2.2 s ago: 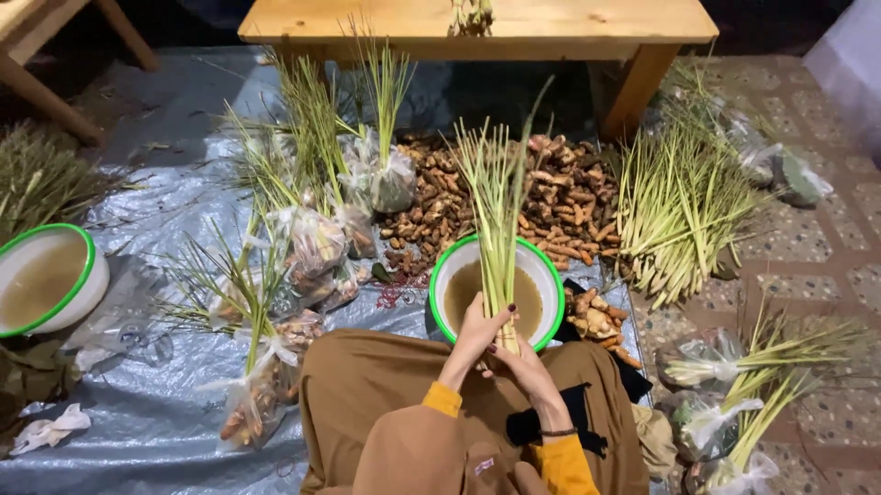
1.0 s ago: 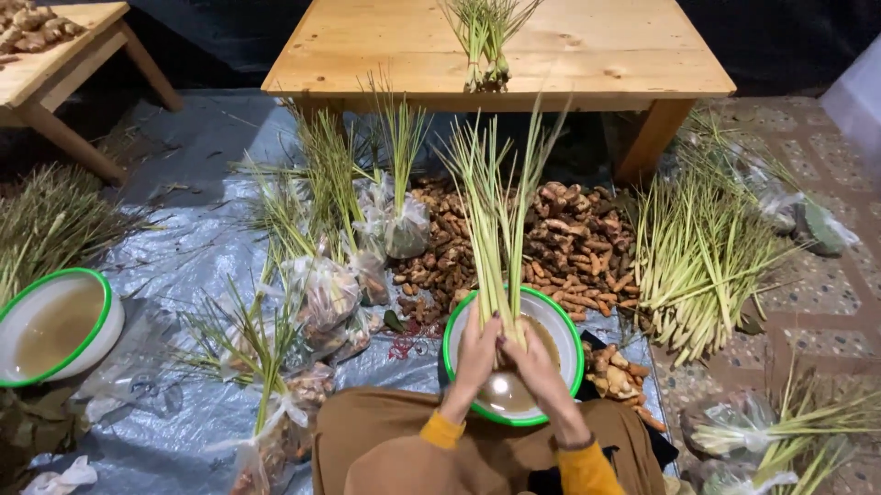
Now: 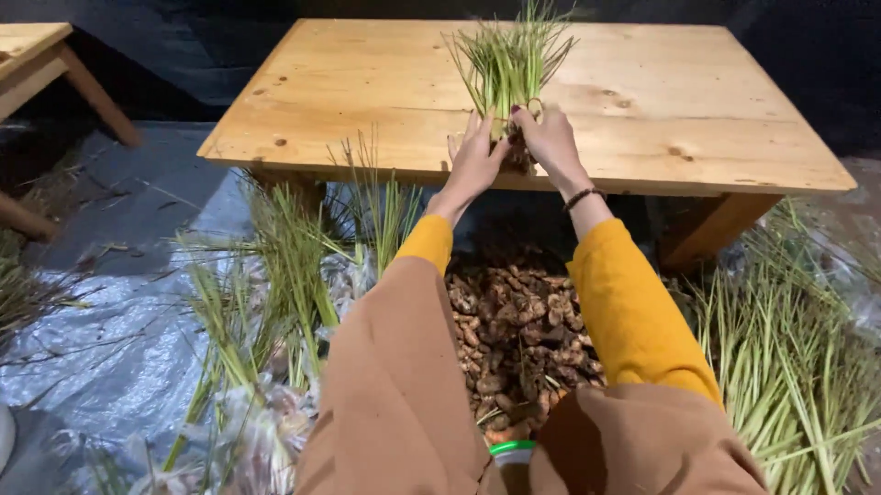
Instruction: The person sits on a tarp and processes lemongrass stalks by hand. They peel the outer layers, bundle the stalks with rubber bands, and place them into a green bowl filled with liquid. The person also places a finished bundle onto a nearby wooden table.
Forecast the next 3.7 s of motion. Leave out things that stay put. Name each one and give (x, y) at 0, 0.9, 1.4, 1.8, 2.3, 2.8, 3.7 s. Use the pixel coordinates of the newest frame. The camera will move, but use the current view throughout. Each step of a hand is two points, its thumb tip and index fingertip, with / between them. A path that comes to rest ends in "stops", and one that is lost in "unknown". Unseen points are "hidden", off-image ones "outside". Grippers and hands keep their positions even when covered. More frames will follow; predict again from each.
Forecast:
bundle of lemongrass stalks: (507, 85) (498, 102) (499, 138) (499, 138) hidden hidden hidden
left hand: (506, 137)/(492, 108) (488, 153)/(474, 147) (465, 430)/(484, 403) outside outside outside outside
right hand: (508, 118)/(527, 118) (513, 143)/(529, 138) (563, 375)/(541, 362) outside outside outside outside

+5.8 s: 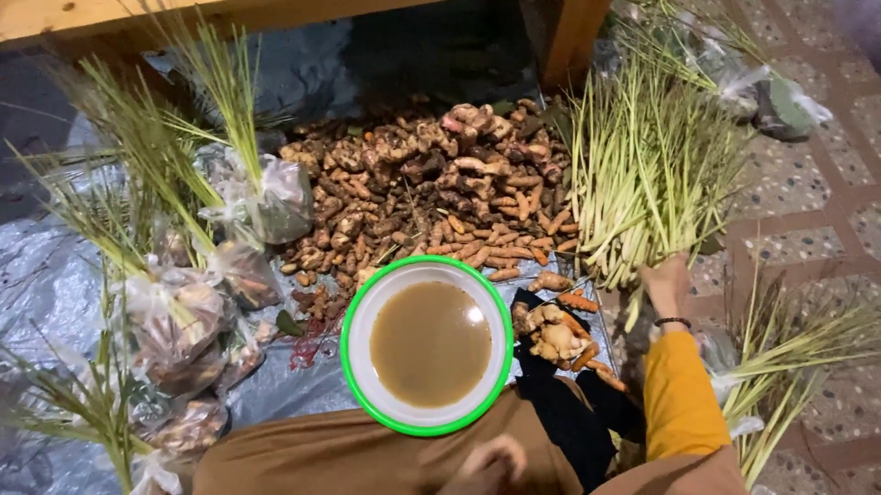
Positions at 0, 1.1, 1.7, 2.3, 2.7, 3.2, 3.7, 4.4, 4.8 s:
single lemongrass stalk: hidden hidden hidden hidden hidden hidden (578, 300) (355, 361) (326, 373)
pile of loose lemongrass stalks: (647, 179) (648, 179) (643, 165) (645, 168) (628, 182) (632, 181) (640, 231) stops
left hand: (509, 438)/(537, 457) (602, 282)/(580, 251) (614, 268)/(603, 262) (619, 255)/(600, 259) (604, 232)/(581, 227) (599, 258)/(595, 227) (524, 327)/(528, 311) (385, 477)/(410, 465) outside
right hand: (645, 267)/(682, 256) (645, 271)/(653, 275) (646, 236)/(645, 240) (612, 228)/(600, 241) (634, 268)/(646, 257) (637, 276)/(644, 271) (582, 301)/(574, 309) outside (484, 481)/(491, 464)

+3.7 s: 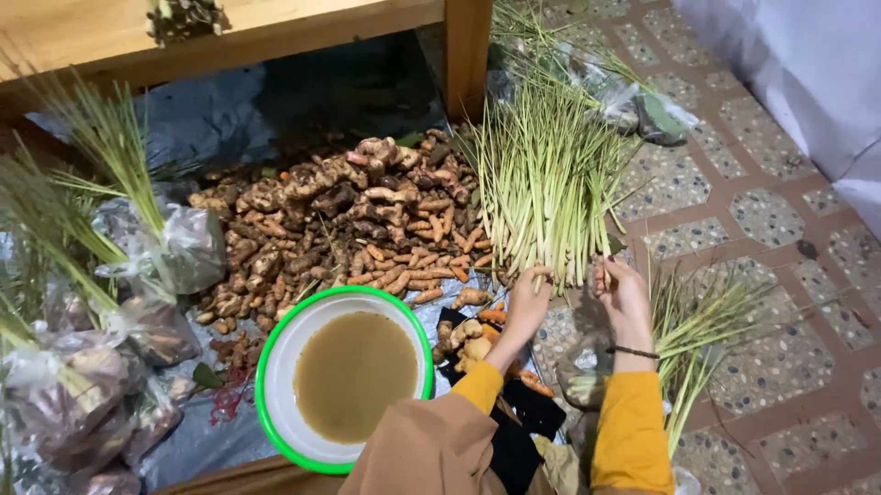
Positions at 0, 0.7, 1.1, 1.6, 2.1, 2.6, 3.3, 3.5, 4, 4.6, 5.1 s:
single lemongrass stalk: (603, 254) (385, 318) (359, 328) (383, 366) (475, 398) (489, 342) (536, 382) (533, 381) (536, 381) (533, 388) (559, 428)
black cloth: (512, 447) (512, 447) (512, 447) (512, 447) (629, 329) (576, 424) (560, 354) (554, 355) (560, 364) (554, 376) (594, 371)
left hand: (548, 285)/(553, 269) (417, 416)/(439, 406) (368, 471)/(384, 478) outside outside/(440, 492) (453, 490)/(467, 484) outside outside outside outside outside
right hand: (607, 255)/(600, 264) (467, 452)/(449, 446) (518, 431)/(524, 415) (540, 405)/(555, 380) (608, 367)/(610, 360) (573, 477)/(584, 436) (543, 447)/(558, 404) (535, 417)/(523, 393) (538, 409)/(521, 382) (519, 413)/(511, 387) (593, 387)/(578, 379)

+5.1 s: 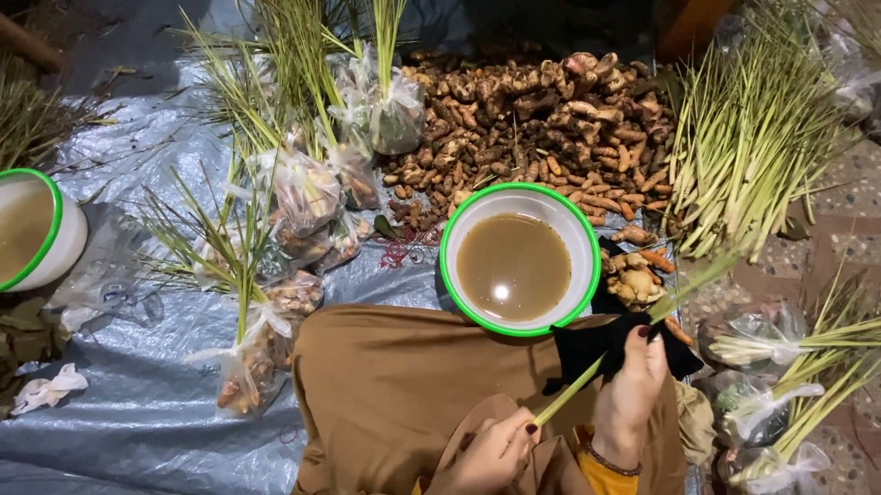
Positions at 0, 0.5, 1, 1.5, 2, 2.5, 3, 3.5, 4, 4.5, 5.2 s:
single lemongrass stalk: (603, 360) (594, 360) (576, 374) (566, 383) (543, 371) (556, 381) (560, 381) (558, 382) (518, 366) (494, 341) (499, 341)
black cloth: (596, 349) (609, 344) (616, 343) (628, 342) hidden hidden (667, 354) (666, 359) (675, 349) (530, 373) (549, 374)
left hand: (525, 430)/(531, 444) (502, 444)/(510, 453) (479, 455)/(489, 459) (464, 448)/(476, 447) (507, 401)/(522, 410) (521, 411)/(529, 430) (522, 412)/(527, 432) (519, 414)/(527, 432) (498, 386)/(511, 405) (488, 364)/(502, 380) (495, 368)/(509, 385)
right hand: (640, 333)/(627, 327) (644, 325)/(631, 324) (650, 323)/(639, 315) (663, 322)/(649, 316) (608, 328)/(594, 312) (629, 325)/(616, 324) (646, 322)/(630, 326) (648, 320)/(634, 320) (683, 326)/(664, 310) (530, 345)/(515, 334) (508, 357)/(513, 330)

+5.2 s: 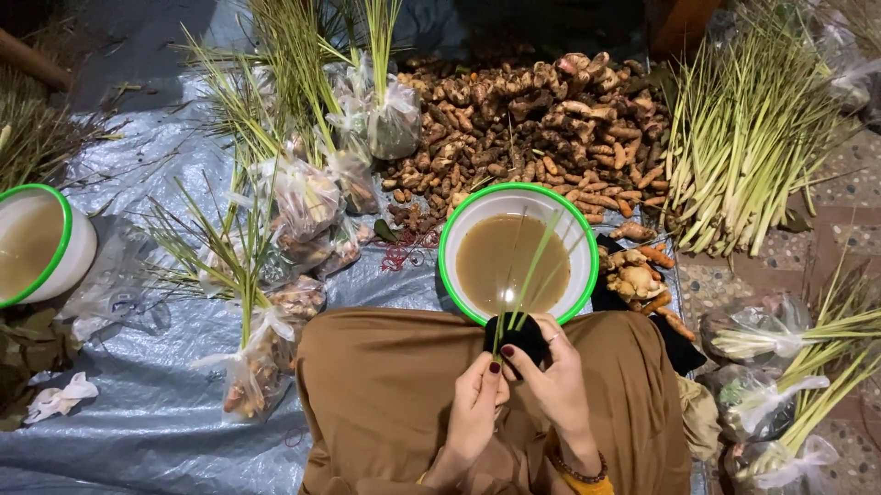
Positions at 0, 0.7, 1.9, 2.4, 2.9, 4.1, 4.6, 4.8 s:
single lemongrass stalk: (498, 338) (529, 355) (543, 376) (543, 379) (543, 378) (471, 326) (500, 337) (503, 337)
black cloth: (518, 342) (561, 348) (596, 342) (607, 342) (607, 337) (522, 348) stops
left hand: (494, 365)/(508, 382) (516, 376)/(527, 395) (525, 400)/(535, 418) (523, 407)/(530, 424) (519, 407)/(528, 425) (476, 345)/(485, 344) (503, 357)/(510, 355) (507, 358)/(512, 360)
right hand: (507, 353)/(511, 327) (552, 335)/(556, 319) (602, 320)/(605, 322) (615, 316)/(620, 311) (628, 316)/(634, 311) (554, 334)/(524, 323) (528, 349)/(524, 326) (519, 352)/(517, 326)

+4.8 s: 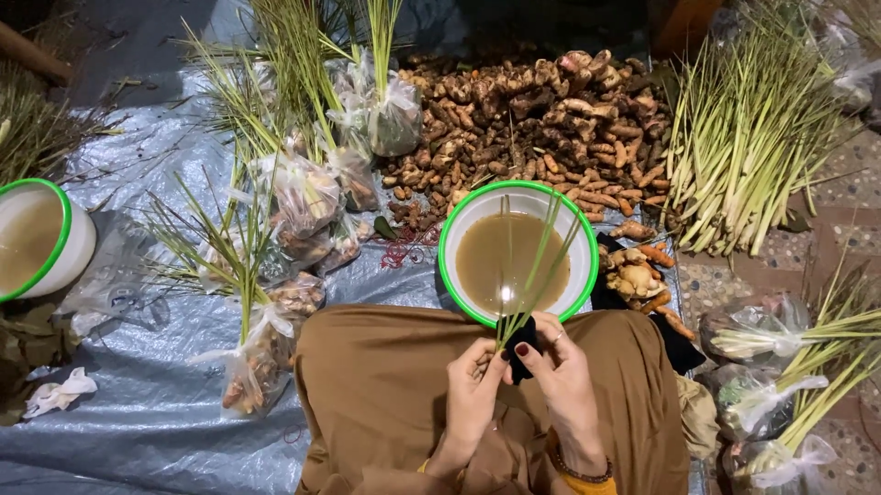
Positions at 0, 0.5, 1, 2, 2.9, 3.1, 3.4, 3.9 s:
single lemongrass stalk: (504, 336) (517, 339) (527, 344) (538, 354) (534, 365) (512, 349) (513, 346) (507, 342)
black cloth: (519, 345) (535, 348) (548, 347) (569, 348) (625, 337) (646, 337) (576, 346) (564, 342)
left hand: (507, 356)/(513, 358) (518, 359)/(525, 360) (523, 362)/(535, 368) (531, 373)/(543, 376) (525, 384)/(534, 385) (505, 366)/(521, 362) (505, 370)/(516, 359) (501, 367)/(510, 351)
right hand: (520, 350)/(517, 325) (529, 339)/(531, 340) (546, 335)/(549, 339) (571, 334)/(575, 325) (661, 318)/(664, 307) (694, 327)/(691, 319) (605, 329)/(603, 310) (585, 332)/(574, 322)

